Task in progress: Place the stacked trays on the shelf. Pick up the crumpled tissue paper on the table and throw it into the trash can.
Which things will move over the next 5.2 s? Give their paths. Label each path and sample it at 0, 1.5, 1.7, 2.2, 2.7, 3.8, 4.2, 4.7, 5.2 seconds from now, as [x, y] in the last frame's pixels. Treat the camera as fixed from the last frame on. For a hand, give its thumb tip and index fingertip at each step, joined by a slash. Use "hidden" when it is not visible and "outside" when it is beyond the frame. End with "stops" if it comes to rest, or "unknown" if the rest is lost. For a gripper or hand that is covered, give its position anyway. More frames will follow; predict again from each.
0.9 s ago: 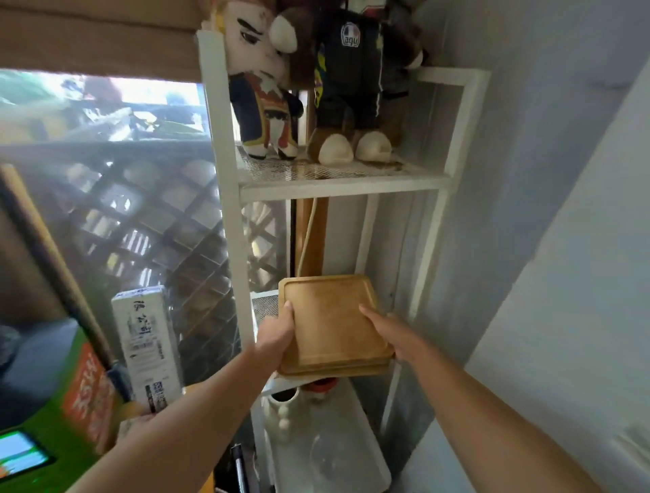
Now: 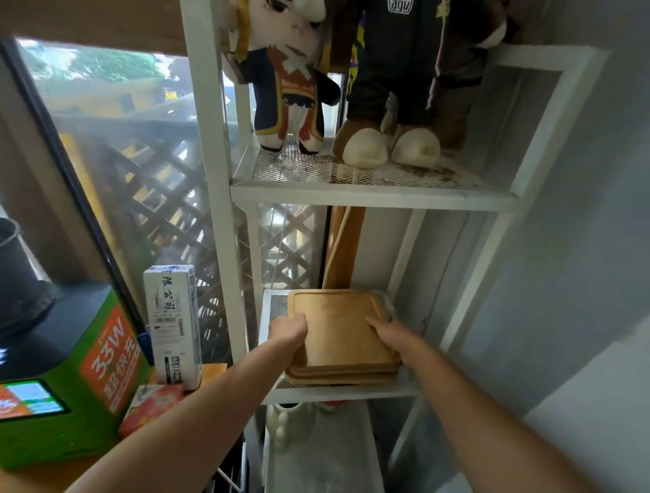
stack of wooden trays: [339, 333] [328, 335] [330, 329] [327, 332] [328, 332] [316, 331] stops
left hand: [296, 316]/[289, 330] [285, 329]/[283, 338] [286, 320]/[283, 328] [283, 323]/[285, 329] [284, 321]/[279, 326] outside outside outside outside
right hand: [365, 312]/[374, 325] [374, 339]/[371, 338] [372, 331]/[375, 329] [375, 337]/[370, 339] [373, 338]/[370, 346] outside outside outside outside

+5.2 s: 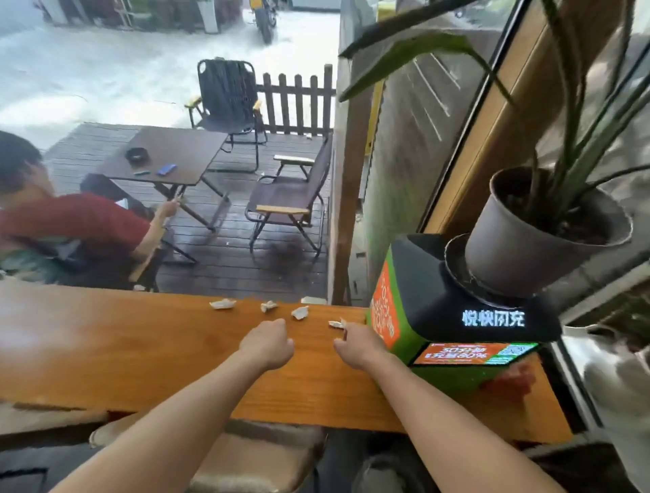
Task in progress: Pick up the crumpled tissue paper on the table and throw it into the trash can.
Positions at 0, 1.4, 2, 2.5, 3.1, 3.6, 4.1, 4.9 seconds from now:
small crumpled white tissue: [268, 306] [268, 306] [266, 308] [277, 311] [318, 376] [376, 468] outside hidden
left hand: [289, 335]/[283, 335] [290, 329]/[291, 331] [229, 301]/[229, 296] [233, 300]/[231, 303] [253, 317]/[248, 325] [340, 453]/[349, 453] outside outside/[403, 488]
right hand: [336, 337]/[345, 336] [318, 334]/[315, 335] [264, 296]/[264, 300] [267, 311]/[264, 307] [278, 324]/[271, 329] [371, 480]/[371, 479] outside outside

